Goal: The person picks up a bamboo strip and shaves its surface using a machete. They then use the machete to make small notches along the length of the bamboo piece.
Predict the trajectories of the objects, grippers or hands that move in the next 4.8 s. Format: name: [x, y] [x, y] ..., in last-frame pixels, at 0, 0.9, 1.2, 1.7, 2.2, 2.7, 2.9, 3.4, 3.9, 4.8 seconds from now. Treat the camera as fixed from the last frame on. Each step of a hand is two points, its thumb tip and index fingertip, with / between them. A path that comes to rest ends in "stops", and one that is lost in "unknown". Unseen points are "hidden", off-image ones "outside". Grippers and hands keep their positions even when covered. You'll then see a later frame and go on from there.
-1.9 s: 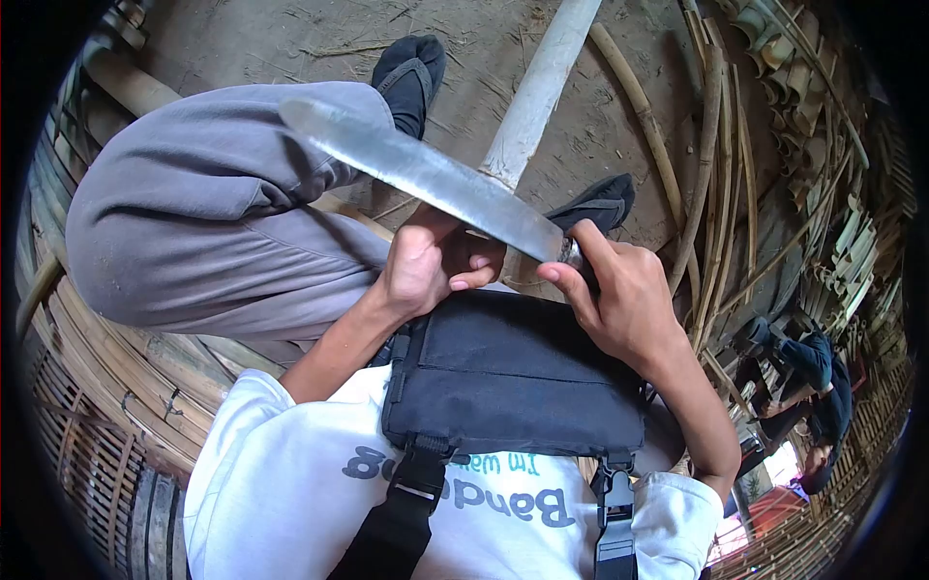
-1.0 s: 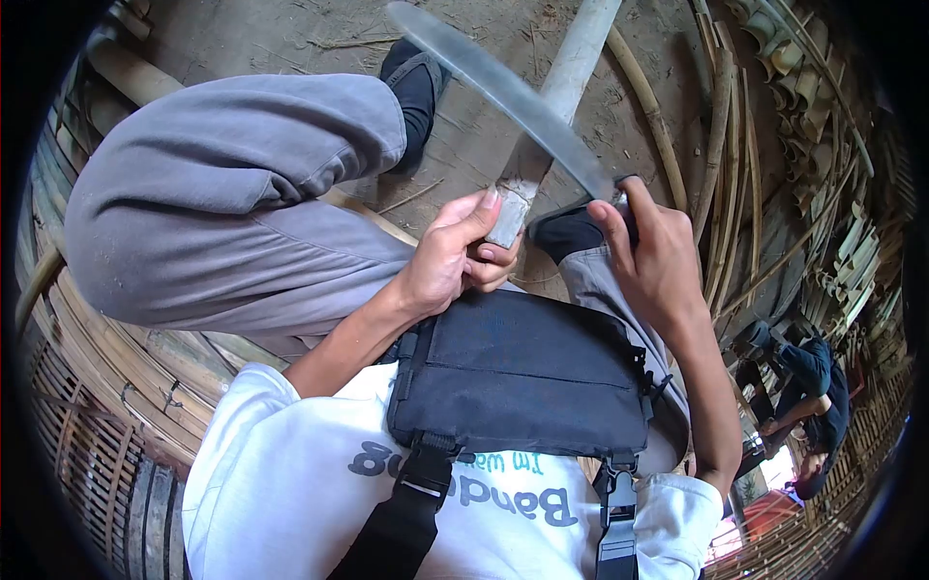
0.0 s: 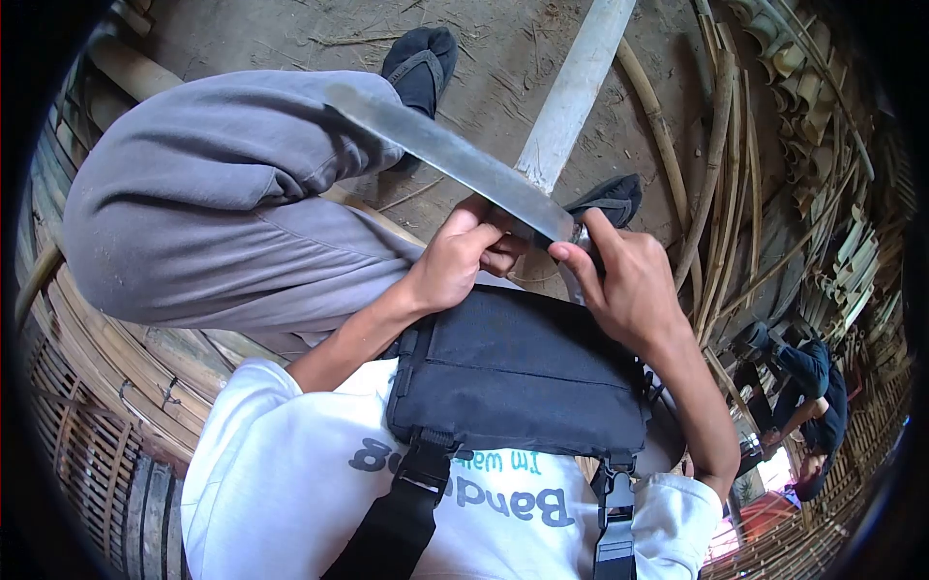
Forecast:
machete: [467, 165] [553, 102] [477, 167] [474, 172] [463, 190] [480, 170] [583, 91] [479, 183] [477, 175] [487, 196]
long pale bamboo strip: [572, 94] [576, 91] [571, 91] [572, 98] [579, 94] [584, 93] [578, 97] [586, 114] [586, 106] [592, 85]
left hand: [507, 222]/[532, 213] [513, 211]/[534, 214] [504, 226]/[521, 236] [508, 219]/[530, 216] [512, 231]/[530, 223] [521, 228]/[533, 212] [518, 205]/[533, 203] [527, 245]/[536, 251] [526, 233]/[528, 244] [523, 234]/[531, 243]
right hand: [551, 248]/[591, 245] [602, 197]/[633, 213] [555, 253]/[601, 247] [544, 261]/[587, 253] [532, 269]/[580, 262] [550, 244]/[594, 237] [633, 184]/[661, 209] [550, 269]/[596, 262] [553, 245]/[599, 242] [565, 273]/[606, 269]

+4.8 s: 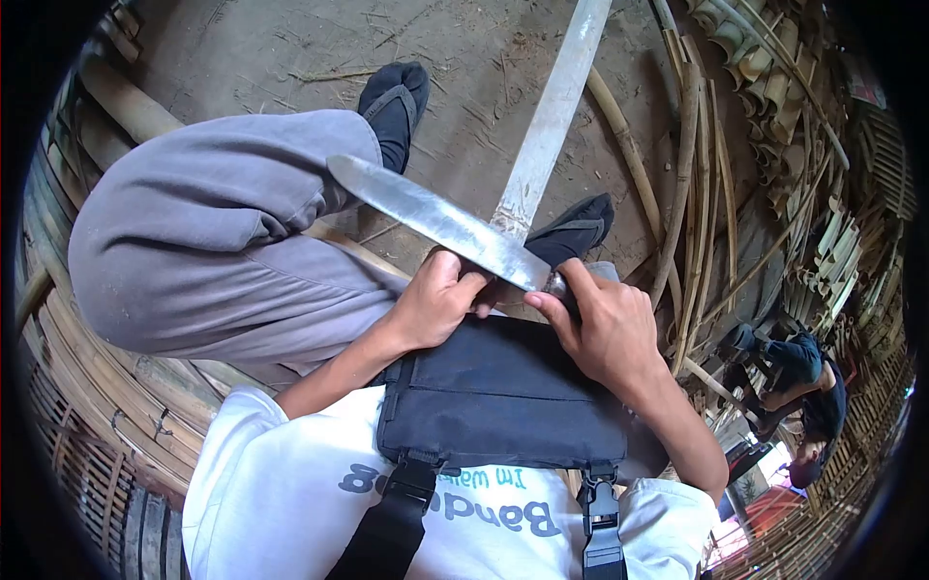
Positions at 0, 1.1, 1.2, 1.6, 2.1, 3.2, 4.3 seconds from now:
machete: [457, 229] [469, 211] [461, 190] [457, 208] [451, 220] [610, 6] [580, 12]
long pale bamboo strip: [552, 116] [550, 90] [547, 74] [553, 69] [541, 93] [550, 12] [529, 6]
left hand: [493, 262]/[501, 270] [492, 249]/[507, 241] [485, 242]/[501, 232] [478, 241]/[492, 234] [479, 252]/[492, 242] [459, 177]/[443, 198] [459, 150]/[446, 138]
right hand: [533, 296]/[573, 290] [541, 266]/[583, 252] [534, 252]/[573, 241] [532, 263]/[574, 255] [520, 279]/[562, 260] [644, 65]/[657, 85] [606, 76]/[607, 93]

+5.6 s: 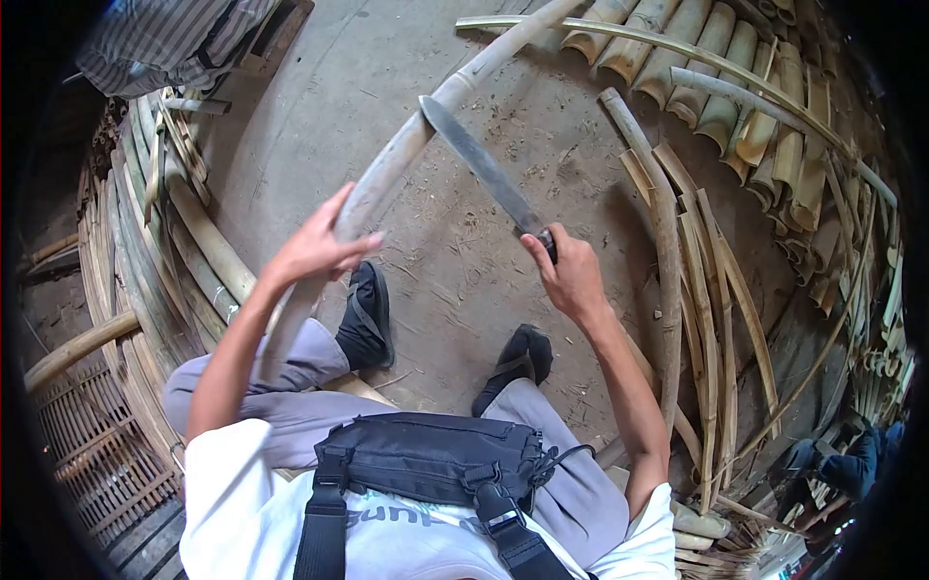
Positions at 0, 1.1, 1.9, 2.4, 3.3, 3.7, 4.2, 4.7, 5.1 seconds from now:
machete: [486, 171] [428, 200] [419, 216] [386, 271] [455, 173] [369, 291] [372, 270] [384, 260] [522, 80]
long pale bamboo strip: [404, 148] [390, 229] [389, 251] [390, 245] stops
left hand: [368, 242]/[350, 182] [334, 368]/[345, 327] [341, 370]/[356, 332] [342, 369]/[360, 337] [342, 375]/[360, 346] [343, 372]/[362, 337] [349, 379]/[365, 338] stops
right hand: [524, 239]/[546, 246] [477, 255]/[516, 251] [457, 281]/[499, 276] [435, 320]/[478, 302] [489, 237]/[524, 243] [417, 332]/[456, 315] [426, 302]/[464, 278] [441, 289]/[477, 268] [547, 117]/[580, 128]

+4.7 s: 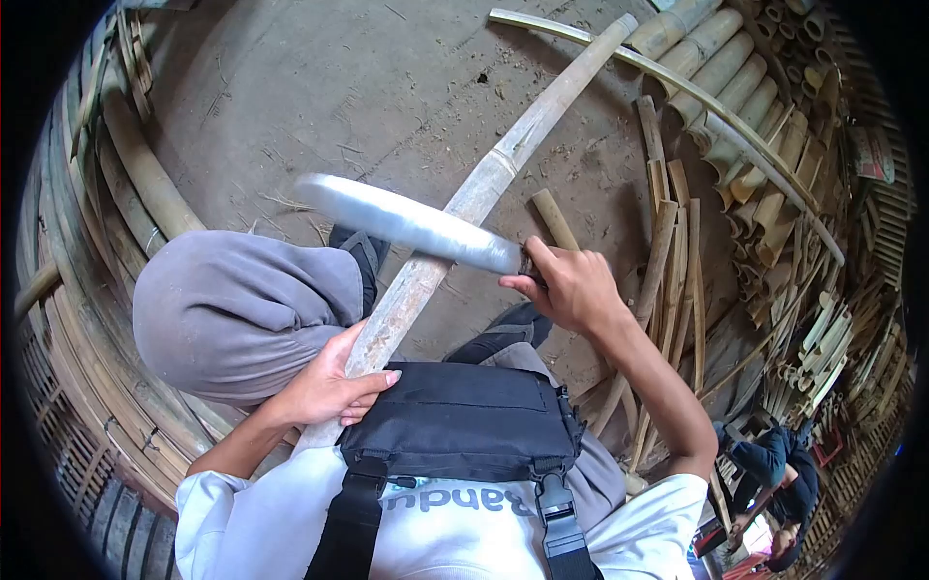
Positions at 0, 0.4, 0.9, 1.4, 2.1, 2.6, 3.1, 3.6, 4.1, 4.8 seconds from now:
machete: [428, 231] [600, 69] [520, 111] [600, 64] [508, 93] [593, 75] [613, 53] [571, 107] [484, 156] [422, 242]
long pale bamboo strip: [464, 210] [462, 218] [462, 213] [416, 224] [380, 231] [381, 235] [386, 229] [388, 240] [392, 265] [401, 287]
left hand: [396, 381]/[396, 324] [397, 388]/[398, 325] [388, 357]/[394, 333] [314, 430]/[320, 385] [278, 432]/[285, 404] [273, 433]/[279, 404] [268, 435]/[273, 406] [284, 428]/[284, 418] [315, 432]/[320, 384] [343, 430]/[347, 392]
right hand: [506, 278]/[539, 259] [617, 118]/[633, 135] [565, 183]/[593, 190] [613, 100]/[627, 122] [559, 141]/[582, 153] [596, 117]/[612, 133] [626, 85]/[638, 104] [606, 165]/[615, 186] [524, 243]/[548, 245] [492, 312]/[524, 309]

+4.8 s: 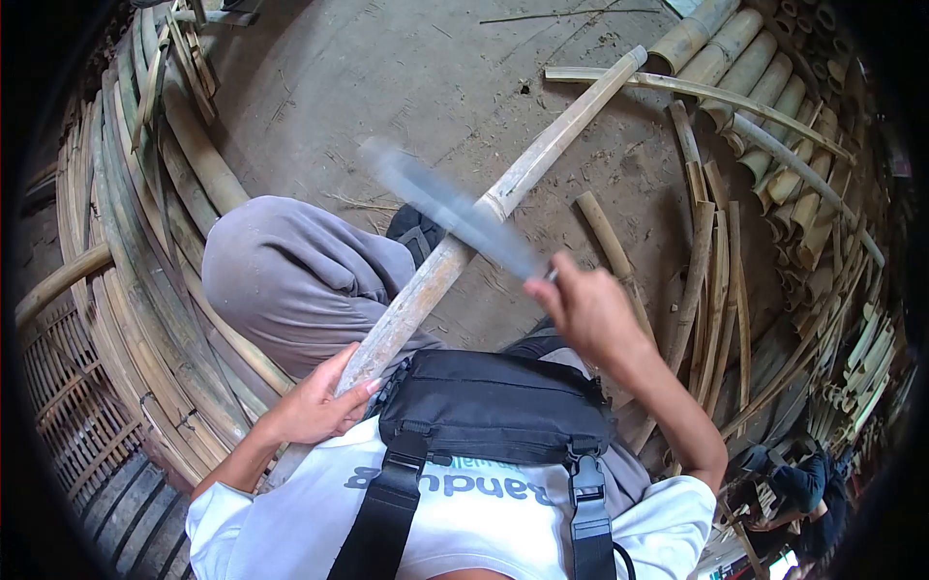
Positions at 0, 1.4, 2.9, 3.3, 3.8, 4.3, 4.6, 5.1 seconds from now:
machete: [467, 220] [551, 182] [544, 183] [581, 135] [647, 86] [582, 134] [585, 139] [538, 183]
long pale bamboo strip: [447, 261] [469, 241] [467, 251] [485, 224] [487, 202] [388, 251] [414, 244] [409, 287]
left hand: [378, 389]/[388, 357] [386, 376]/[391, 383] [393, 379]/[407, 343] [386, 382]/[401, 344] [368, 379]/[377, 357] [239, 404]/[239, 400] [317, 279]/[309, 220] [434, 308]/[429, 253]
right hand: [528, 284]/[560, 287] [571, 259]/[594, 269] [586, 245]/[601, 265] [614, 191]/[632, 210] [661, 119]/[669, 143] [604, 194]/[620, 205] [602, 208]/[614, 204] [571, 246]/[581, 239]

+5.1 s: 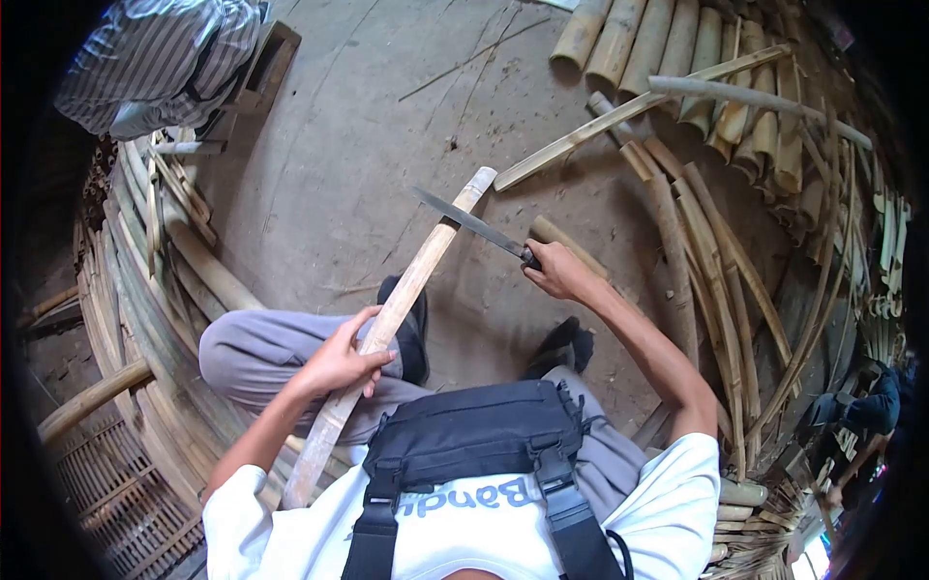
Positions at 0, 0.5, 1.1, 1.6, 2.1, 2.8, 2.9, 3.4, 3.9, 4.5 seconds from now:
machete: [476, 226] [469, 265] [468, 248] [445, 265] [483, 233] [464, 273] [480, 253] [489, 254] [462, 274] [460, 263]
long pale bamboo strip: [376, 345] [393, 361] [393, 356] [399, 349] [398, 352] [398, 348] [399, 348] [400, 351] [398, 345] [395, 341]
left hand: [397, 357]/[390, 314] [394, 407]/[390, 367] [393, 408]/[391, 367] [395, 409]/[392, 365] [391, 409]/[386, 358] [390, 408]/[386, 366] [390, 409]/[388, 369] [390, 410]/[388, 370] [378, 403]/[388, 367] [367, 394]/[393, 367]
right hand: [525, 272]/[535, 261] [523, 298]/[528, 291] [516, 287]/[520, 284] [505, 298]/[507, 291] [530, 269]/[531, 263] [517, 313]/[519, 307] [525, 298]/[525, 293] [526, 298]/[528, 292] [516, 311]/[517, 309] [512, 308]/[513, 308]

